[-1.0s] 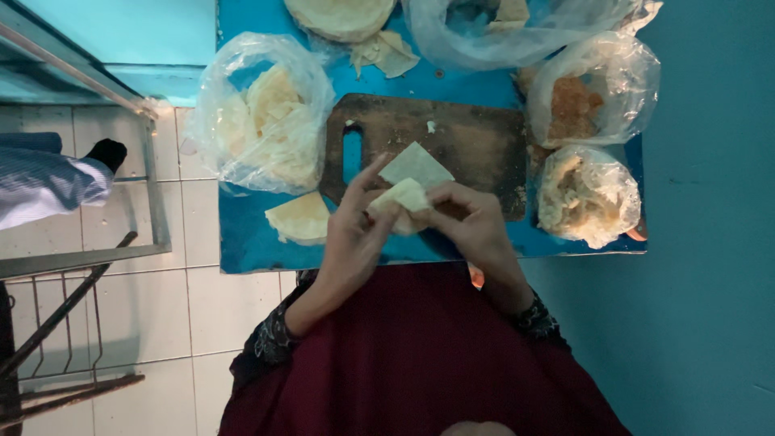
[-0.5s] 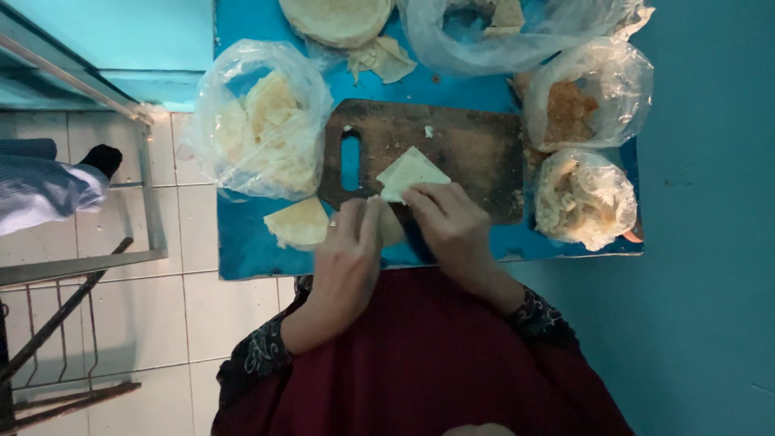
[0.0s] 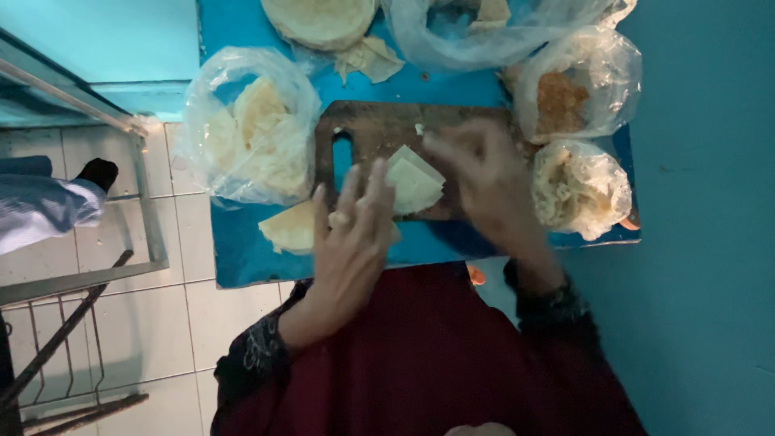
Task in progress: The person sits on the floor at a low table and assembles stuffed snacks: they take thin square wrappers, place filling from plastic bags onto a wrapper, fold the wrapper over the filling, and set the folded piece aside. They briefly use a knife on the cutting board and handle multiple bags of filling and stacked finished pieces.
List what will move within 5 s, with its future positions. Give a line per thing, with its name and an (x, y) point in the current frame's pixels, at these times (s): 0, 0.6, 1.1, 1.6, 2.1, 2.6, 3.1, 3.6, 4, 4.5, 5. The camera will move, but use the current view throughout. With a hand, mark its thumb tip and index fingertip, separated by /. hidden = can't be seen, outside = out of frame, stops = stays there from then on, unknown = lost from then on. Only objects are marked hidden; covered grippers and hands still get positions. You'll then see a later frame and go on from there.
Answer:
left hand: (375, 219)/(379, 183) (402, 220)/(394, 186) (404, 221)/(394, 186) (415, 243)/(391, 195) (431, 247)/(395, 191) (431, 249)/(395, 200) (426, 252)/(395, 199) (426, 254)/(397, 198) (424, 254)/(395, 203) (433, 258)/(398, 202) (387, 220)/(385, 207)
right hand: (451, 172)/(429, 144) (428, 174)/(411, 154) (415, 211)/(397, 158) (509, 180)/(459, 173) (570, 216)/(544, 198) (552, 217)/(536, 218) (413, 215)/(410, 175) (436, 170)/(406, 147) (416, 212)/(408, 170) (568, 116)/(561, 101) (547, 113)/(559, 91)

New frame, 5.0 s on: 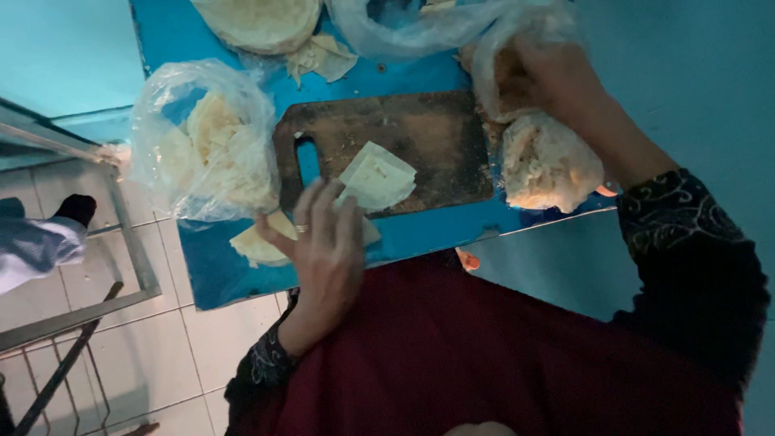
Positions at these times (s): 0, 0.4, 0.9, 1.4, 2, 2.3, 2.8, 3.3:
left hand: (356, 213)/(351, 200) (350, 213)/(336, 208) (349, 226)/(333, 228) (346, 210)/(335, 195) (351, 218)/(357, 186) (356, 217)/(363, 185) (364, 204)/(362, 188) (367, 206)/(366, 193)
right hand: (507, 86)/(515, 62) (464, 136)/(480, 117) (373, 212)/(363, 195) (425, 184)/(421, 170) (407, 192)/(409, 176) (415, 188)/(421, 162) (412, 187)/(428, 158) (399, 195)/(419, 163)

